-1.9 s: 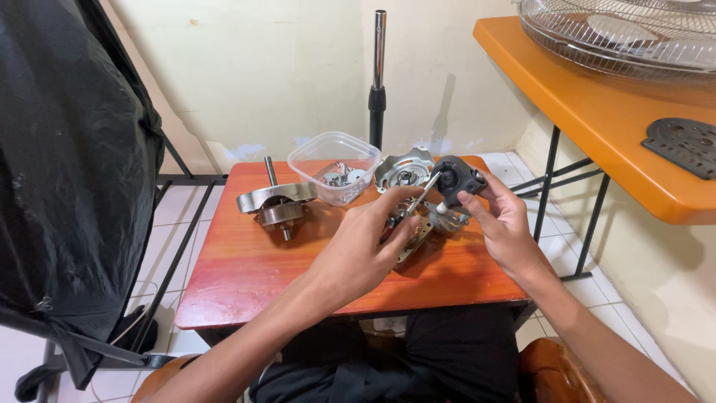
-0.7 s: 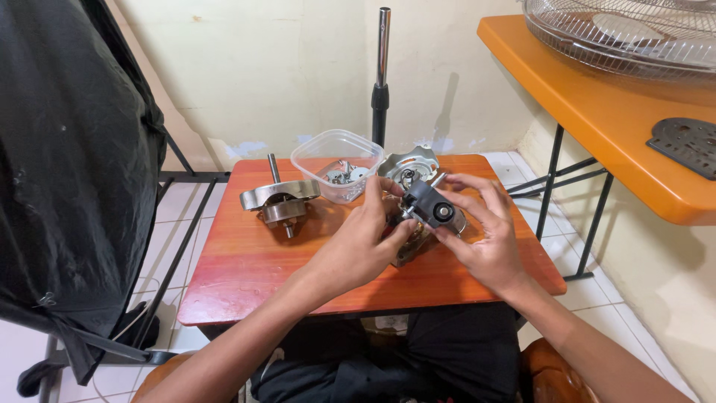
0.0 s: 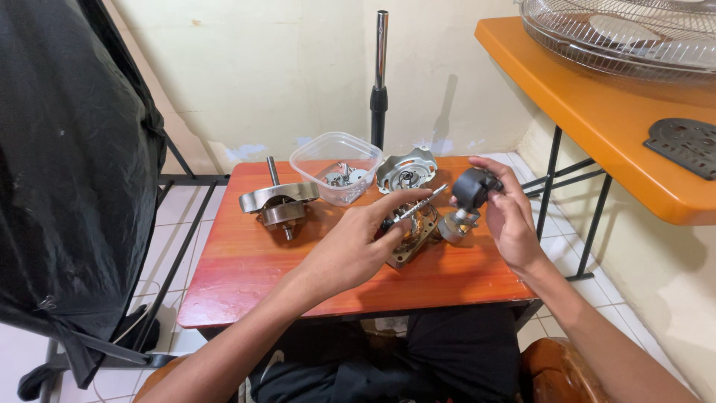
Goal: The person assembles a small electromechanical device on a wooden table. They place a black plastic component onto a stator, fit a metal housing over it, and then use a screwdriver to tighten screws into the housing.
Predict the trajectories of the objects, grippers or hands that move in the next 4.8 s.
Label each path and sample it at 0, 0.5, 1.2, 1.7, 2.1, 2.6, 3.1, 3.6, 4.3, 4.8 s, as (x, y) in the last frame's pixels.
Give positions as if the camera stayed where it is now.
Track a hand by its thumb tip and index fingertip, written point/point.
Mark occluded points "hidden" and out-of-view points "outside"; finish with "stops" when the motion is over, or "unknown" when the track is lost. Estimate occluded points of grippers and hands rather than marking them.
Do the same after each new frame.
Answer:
red and black screwdriver: (389, 224) (410, 240) (383, 229) (393, 226) (296, 249) (407, 212) (405, 214) (300, 226) (283, 234) (273, 246)
black plastic joint with linkage: (473, 189) (474, 206) (449, 204) (432, 219) (430, 220) (428, 225) (429, 228) stops
left hand: (406, 227)/(426, 193) (434, 245)/(445, 221) (403, 235)/(418, 213) (391, 234)/(409, 218) (372, 249)/(407, 211) (374, 239)/(401, 211) (374, 231)/(395, 213) (373, 234)/(401, 203) (366, 238)/(399, 212) (363, 241)/(387, 216)
right hand: (492, 196)/(471, 162) (457, 219)/(475, 183) (445, 224)/(446, 172) (429, 251)/(425, 190) (422, 251)/(423, 189) (425, 256)/(419, 195) (430, 259)/(417, 205) (432, 261)/(417, 208) (434, 258)/(420, 202) (436, 255)/(419, 203)

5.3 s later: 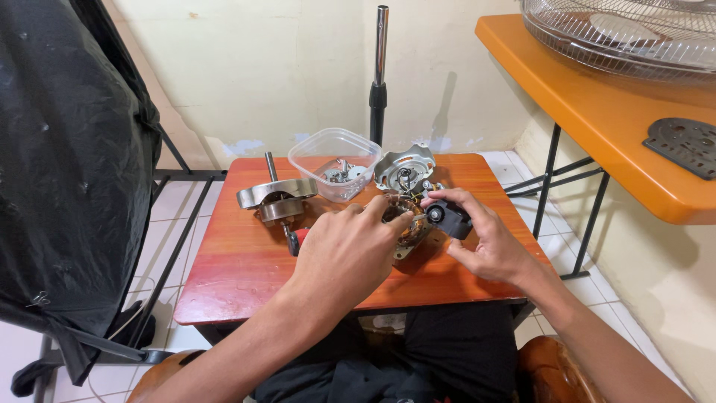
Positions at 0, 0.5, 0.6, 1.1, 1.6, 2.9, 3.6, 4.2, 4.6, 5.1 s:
red and black screwdriver: (299, 241) (302, 243) (302, 245) (302, 234) (299, 239) (409, 230) (406, 229) (414, 225) stops
black plastic joint with linkage: (449, 218) (450, 216) (450, 217) (446, 224) (446, 223) (442, 235) stops
left hand: (383, 238)/(408, 210) (384, 243)/(410, 213) (385, 244)/(409, 213) (378, 243)/(400, 224) (380, 243)/(400, 222) (383, 249)/(388, 238) (364, 247)/(382, 220) (378, 246)/(397, 219) (373, 243)/(403, 212) (373, 252)/(404, 218)
right hand: (452, 242)/(432, 194) (451, 239)/(434, 188) (450, 240)/(433, 189) (442, 244)/(427, 200) (445, 243)/(427, 200) (436, 253)/(419, 212) (436, 251)/(421, 213) (435, 247)/(423, 210) stops

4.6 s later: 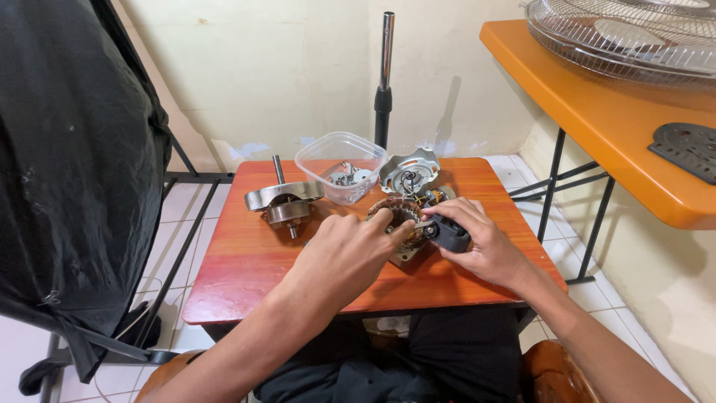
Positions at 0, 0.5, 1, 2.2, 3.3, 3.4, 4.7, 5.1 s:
red and black screwdriver: (418, 226) (420, 226) (421, 228) (420, 225) (418, 219) (419, 222) (426, 218) (426, 211)
black plastic joint with linkage: (449, 233) (446, 233) (447, 236) (450, 230) (457, 209) (457, 209) (457, 213) (467, 201)
left hand: (377, 244)/(407, 214) (377, 253)/(408, 219) (384, 251)/(409, 222) (384, 247)/(412, 211) (397, 235)/(405, 220) (402, 236)/(410, 220) (391, 240)/(412, 210) (394, 234)/(412, 202)
right hand: (438, 248)/(428, 212) (434, 247)/(427, 211) (437, 250)/(428, 213) (439, 247)/(427, 202) (443, 228)/(446, 189) (442, 227)/(447, 189) (439, 227)/(446, 189) (451, 213)/(460, 179)

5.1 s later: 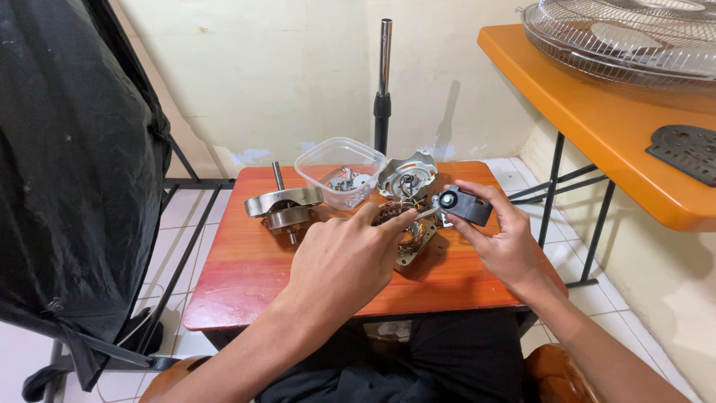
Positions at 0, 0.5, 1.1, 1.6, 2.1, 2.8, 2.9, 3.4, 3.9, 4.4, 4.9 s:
red and black screwdriver: (423, 215) (425, 215) (427, 215) (427, 214) (418, 212) (417, 219) (414, 215) (419, 220) (377, 236) (358, 226) (350, 210)
black plastic joint with linkage: (464, 205) (463, 208) (460, 211) (460, 211) (457, 214) (457, 213) (457, 213) (452, 222) (450, 222) (451, 218) (499, 179)
left hand: (391, 238)/(409, 206) (397, 238)/(411, 209) (397, 238)/(411, 213) (395, 236)/(409, 210) (390, 232)/(401, 206) (391, 239)/(400, 218) (385, 235)/(397, 211) (392, 240)/(405, 216) (399, 234)/(405, 220) (357, 230)/(363, 226) (345, 246)/(341, 212)
right hand: (449, 216)/(457, 182) (444, 221)/(453, 185) (442, 225)/(449, 189) (443, 224)/(451, 187) (440, 229)/(446, 191) (442, 226)/(448, 191) (440, 227)/(448, 191) (445, 232)/(438, 204) (442, 231)/(440, 209) (445, 227)/(451, 211) (486, 186)/(507, 161)

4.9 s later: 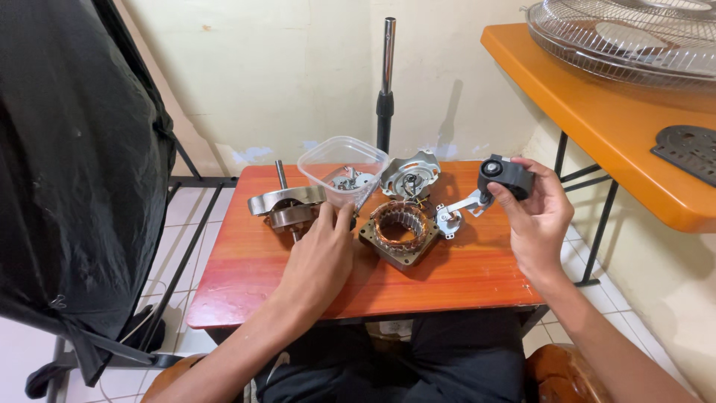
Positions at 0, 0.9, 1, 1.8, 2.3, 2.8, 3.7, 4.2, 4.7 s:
red and black screwdriver: (356, 208) (339, 232) stops
black plastic joint with linkage: (505, 179) (499, 165) (493, 165) (493, 157) (465, 136) (481, 166) (466, 178) hidden hidden
round metal motor housing: (411, 176) (411, 176) (411, 176) (411, 176) (411, 176) (411, 176) (429, 171) (422, 174) (413, 159)
left hand: (349, 244)/(345, 210) (408, 205)/(413, 185) (439, 209)/(445, 174) (502, 173)/(502, 140) (477, 145)/(463, 118) (488, 171)/(481, 150) (414, 181)/(409, 177) (400, 190)/(402, 185) (399, 194)/(403, 187)
right hand: (492, 186)/(513, 161) (497, 176)/(509, 135) (497, 178)/(508, 138) (471, 204)/(481, 171) (463, 220)/(465, 184) (480, 216)/(480, 180) (460, 179)/(462, 159) (425, 173)/(455, 192) (432, 154)/(440, 162)

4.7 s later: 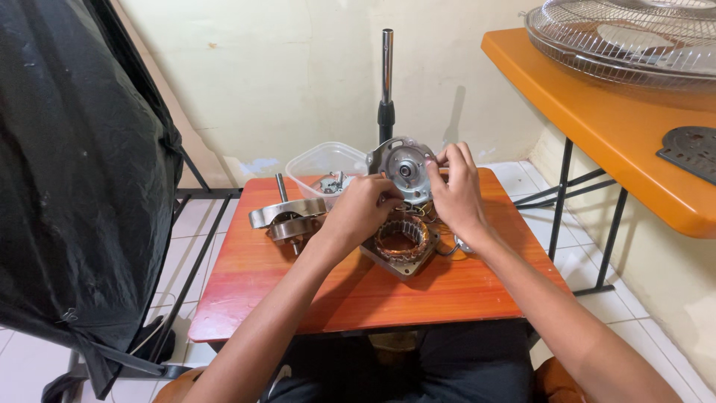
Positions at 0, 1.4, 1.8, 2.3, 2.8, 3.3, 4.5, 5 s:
round metal motor housing: (404, 170) (414, 151) (410, 164) (403, 215) (402, 225) (400, 228) (410, 208) (413, 203)
stator with copper windings: (401, 242) (401, 242) (401, 242) (401, 242) (401, 242) (401, 242) (405, 230) (407, 225)
left hand: (396, 202)/(400, 195) (387, 142)/(390, 158) (379, 156)/(382, 150) (367, 202)/(383, 183) (371, 210)/(381, 202) (380, 208)/(389, 196) (360, 193)/(389, 194) (390, 236)/(390, 196)
right hand: (430, 162)/(438, 169) (451, 157)/(433, 153) (440, 192)/(432, 160) (442, 198)/(428, 179) (431, 218)/(414, 201) (422, 236)/(415, 208) (440, 239)/(428, 193) (445, 233)/(433, 194)

